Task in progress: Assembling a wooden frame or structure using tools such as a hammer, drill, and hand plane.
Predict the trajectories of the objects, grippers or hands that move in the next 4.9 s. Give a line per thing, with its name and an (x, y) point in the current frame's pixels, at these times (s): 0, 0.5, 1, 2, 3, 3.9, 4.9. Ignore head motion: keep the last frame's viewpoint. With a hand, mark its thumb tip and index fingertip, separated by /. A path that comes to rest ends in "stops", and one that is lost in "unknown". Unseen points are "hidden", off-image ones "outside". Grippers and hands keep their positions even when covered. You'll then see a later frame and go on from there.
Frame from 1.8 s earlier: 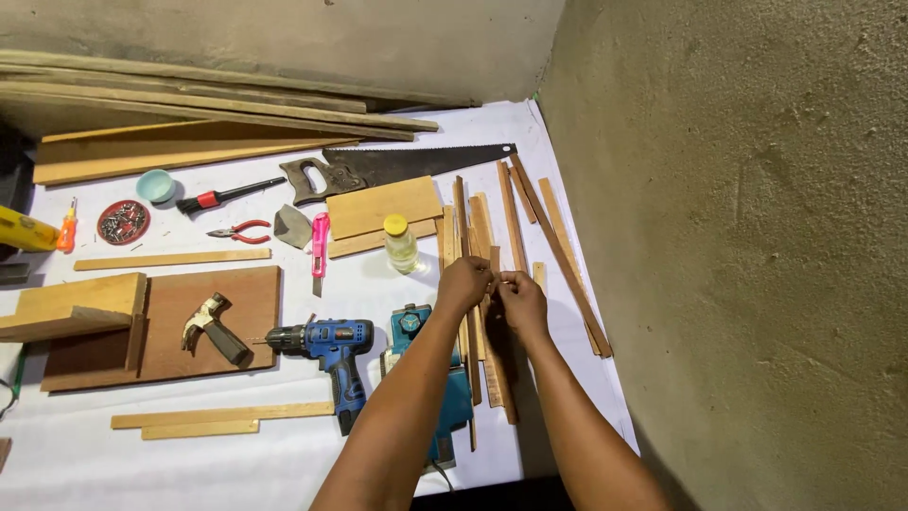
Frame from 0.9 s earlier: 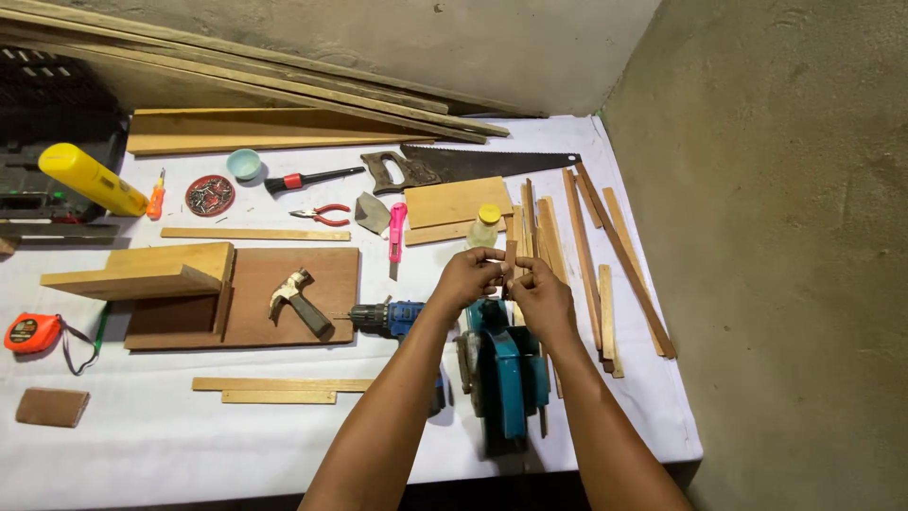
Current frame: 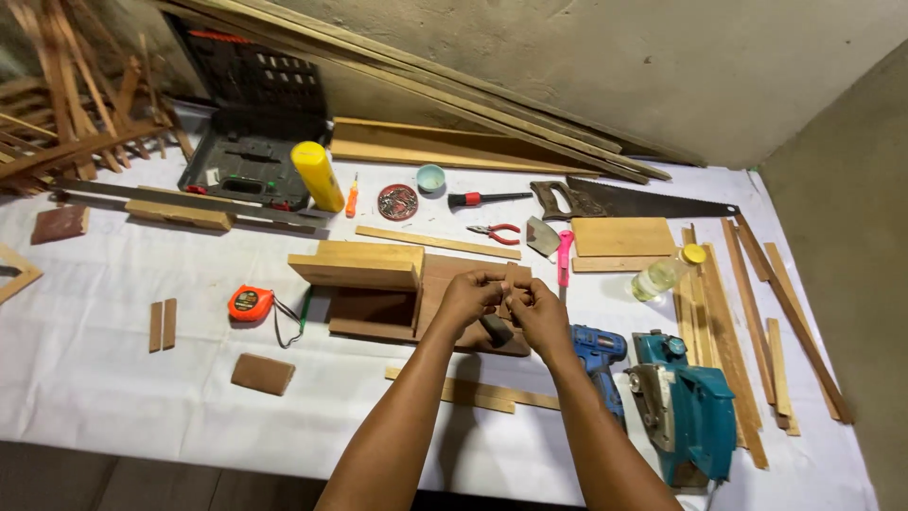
short brown wooden strip: (506, 291) (399, 289) (288, 309) (204, 322) (210, 320) (200, 310) (203, 317)
short brown wooden strip: (155, 326) (155, 326) (155, 326) hidden (182, 351) hidden (169, 339)
short brown wooden strip: (169, 324) (169, 324) (169, 324) (153, 336) (190, 328) (182, 323) (183, 332)
brown sanding block: (263, 375) (263, 375) (263, 375) (263, 375) (263, 375) (263, 375) (275, 361)
left hand: (505, 284)/(505, 282) (405, 288)/(411, 284) (300, 307)/(308, 303) (200, 327)/(190, 307) (215, 338)/(210, 309) (207, 336)/(202, 307) (279, 365)/(281, 351)
right hand: (508, 298)/(516, 285) (400, 304)/(408, 293) (284, 315)/(296, 303) (217, 332)/(226, 315) (223, 321)/(231, 308) (219, 330)/(222, 311) (295, 368)/(303, 358)

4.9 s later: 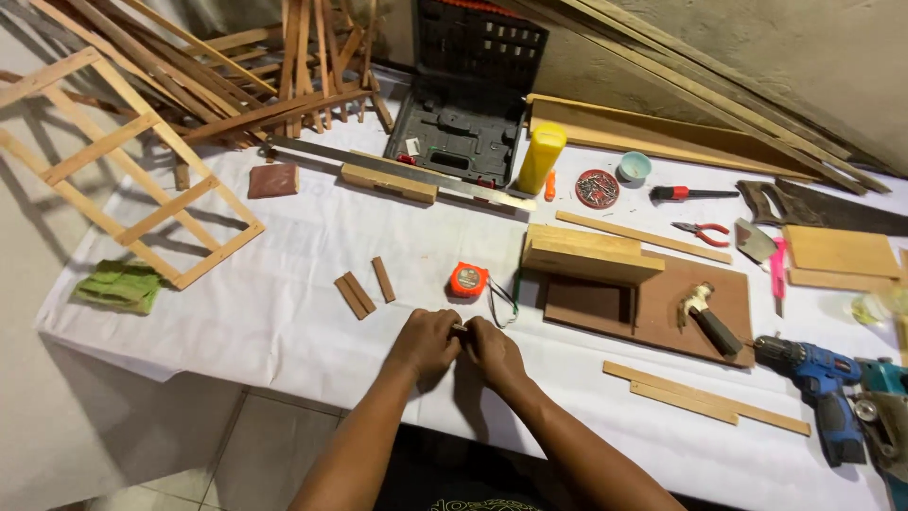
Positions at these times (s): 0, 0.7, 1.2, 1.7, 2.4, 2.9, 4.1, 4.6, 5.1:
short brown wooden strip: (383, 280) (385, 262) (387, 256) (386, 256) (385, 253) (382, 252) (389, 254) stops
brown sanding block: (463, 338) (402, 263) (372, 253) (369, 261) (371, 255) (371, 252) (366, 258) stops
left hand: (456, 341)/(456, 326) (386, 264)/(382, 259) (374, 268)/(370, 257) (374, 264)/(370, 257) (372, 262)/(370, 255) (370, 267)/(365, 241) (370, 266)/(369, 248) stops
right hand: (464, 344)/(471, 335) (400, 278)/(416, 258) (372, 275)/(373, 248) (373, 281)/(377, 255) (378, 275)/(383, 251) (377, 278)/(379, 252) (371, 281)/(378, 254) stops

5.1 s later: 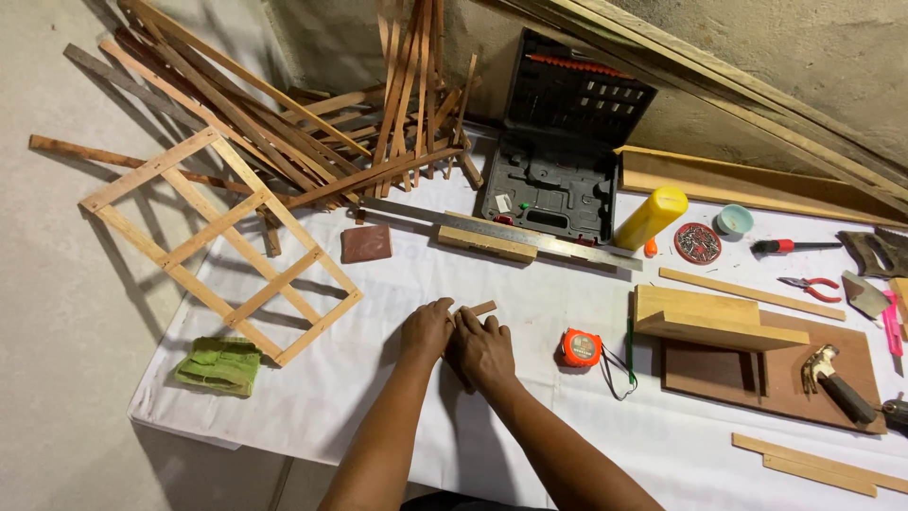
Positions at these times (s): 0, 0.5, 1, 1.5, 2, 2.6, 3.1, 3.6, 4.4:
brown sanding block: (464, 322) (470, 316) (472, 314) (486, 309) (489, 310) (466, 318) (472, 314) (470, 310) (482, 296)
right hand: (457, 340)/(463, 310) (471, 349)/(468, 308) (473, 372)/(466, 311) (481, 331)/(477, 301) (487, 329)/(483, 300) (462, 344)/(463, 315) (473, 339)/(466, 308) (479, 335)/(466, 303) (492, 317)/(476, 290)

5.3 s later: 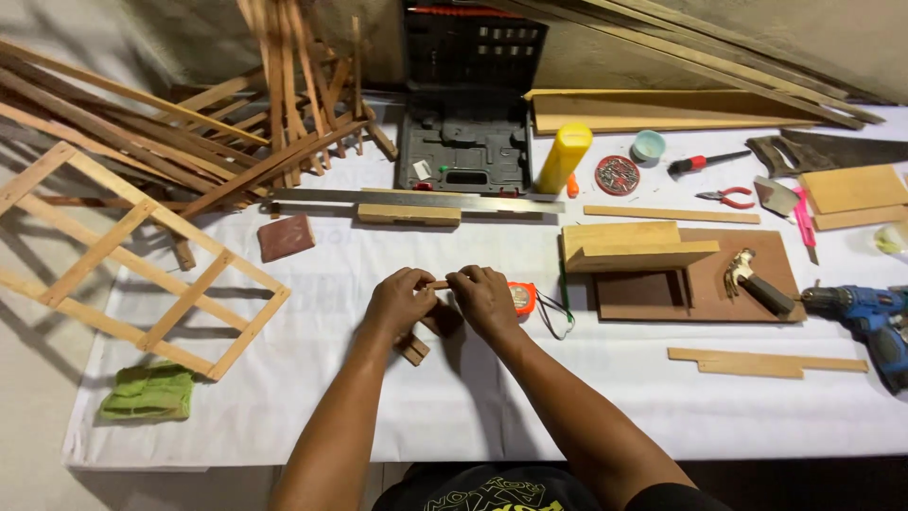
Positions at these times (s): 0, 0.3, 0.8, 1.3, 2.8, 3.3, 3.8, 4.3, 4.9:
short brown wooden strip: (440, 285) (526, 302) (694, 328) (772, 269) (750, 240) stops
short brown wooden strip: (417, 345) (417, 345) (417, 345) (417, 345) (417, 345) (417, 345) (417, 345) (417, 345) (394, 302)
claw hammer with black grip: (756, 284) (756, 284) (756, 284) (756, 284) (723, 279) (738, 307) stops
left hand: (432, 289)/(432, 282) (513, 299)/(511, 294) (681, 332)/(674, 314) (741, 275)/(735, 260) (714, 273)/(707, 265) (733, 292)/(734, 280) (591, 310)/(598, 294) (413, 330)/(408, 310) (380, 320)/(381, 295)
right hand: (453, 289)/(451, 272) (538, 317)/(537, 301) (705, 332)/(708, 318) (777, 279)/(788, 253) (733, 294)/(728, 280) (735, 304)/(735, 293) (591, 321)/(595, 305) (440, 338)/(437, 323) (389, 327)/(393, 307)

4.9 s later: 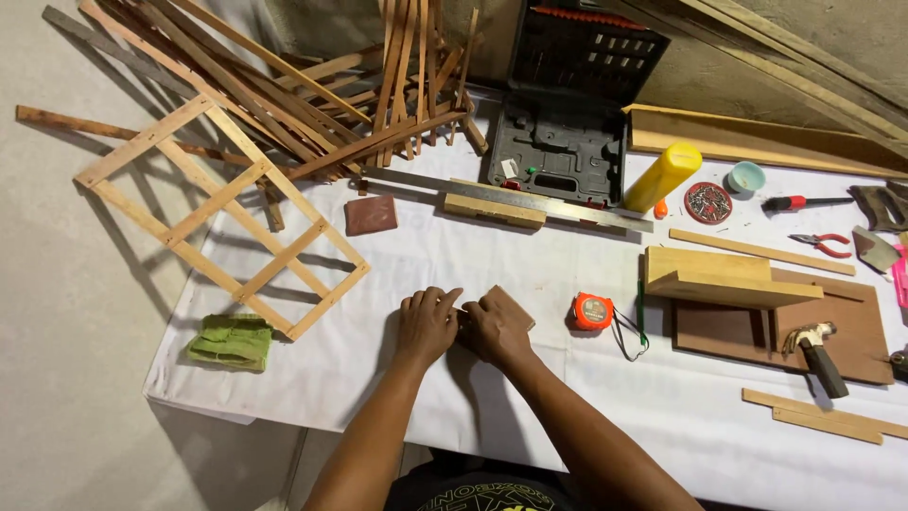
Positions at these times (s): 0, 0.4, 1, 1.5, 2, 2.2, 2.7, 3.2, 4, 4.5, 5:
short brown wooden strip: (458, 293) (460, 271) (487, 267) (489, 267) (473, 274) (483, 279) (487, 279) (490, 279) (493, 281) (491, 283) (493, 275)
brown sanding block: (508, 311) (508, 311) (508, 311) (498, 306) (483, 279) (478, 283) (495, 286) (491, 286) (519, 291) (491, 289) (492, 283)
left hand: (452, 314)/(457, 290) (453, 274)/(457, 266) (477, 289)/(475, 275) (471, 286)/(468, 267) (462, 286)/(467, 274) (462, 284)/(467, 262) (470, 286)/(477, 250) (472, 284)/(476, 250) (470, 283)/(474, 267) (470, 287)/(472, 274) (472, 285)/(468, 280)
right hand: (462, 323)/(467, 304) (471, 278)/(469, 274) (502, 291)/(506, 278) (502, 306)/(511, 289) (474, 304)/(488, 268) (477, 305)/(481, 276) (493, 303)/(498, 279) (493, 305)/(498, 279) (523, 312)/(527, 287) (492, 316)/(497, 283) (497, 307)/(495, 279)

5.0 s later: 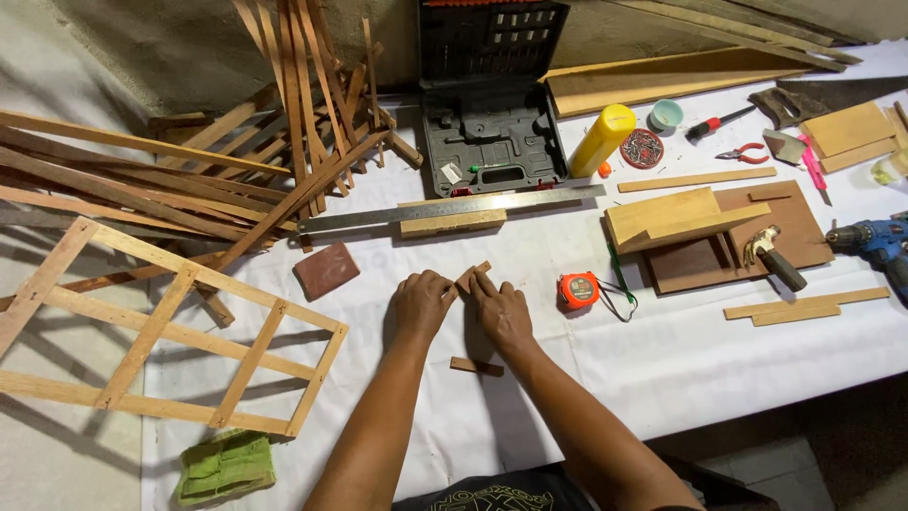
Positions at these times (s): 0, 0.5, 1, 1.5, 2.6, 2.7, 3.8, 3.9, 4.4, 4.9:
short brown wooden strip: (471, 275) (465, 282) (465, 280) (474, 287) (473, 280) (480, 284) (656, 298) (686, 296) (792, 249) (751, 226)
brown sanding block: (472, 282) (485, 273) (491, 271) (502, 308) (527, 323) stops
left hand: (455, 292)/(448, 288) (456, 294)/(449, 289) (453, 294)/(446, 289) (455, 296)/(450, 282) (454, 276)/(458, 272) (470, 286)/(468, 281) (647, 302)/(641, 294) (674, 309)/(665, 287) (780, 255)/(779, 245) (728, 231)/(726, 227)
right hand: (484, 304)/(472, 278) (493, 296)/(482, 266) (504, 292)/(495, 263) (500, 338)/(504, 302) (495, 274)/(486, 279) (494, 280)/(489, 282) (680, 305)/(675, 290) (711, 301)/(706, 286) (804, 253)/(799, 241) (770, 228)/(766, 221)

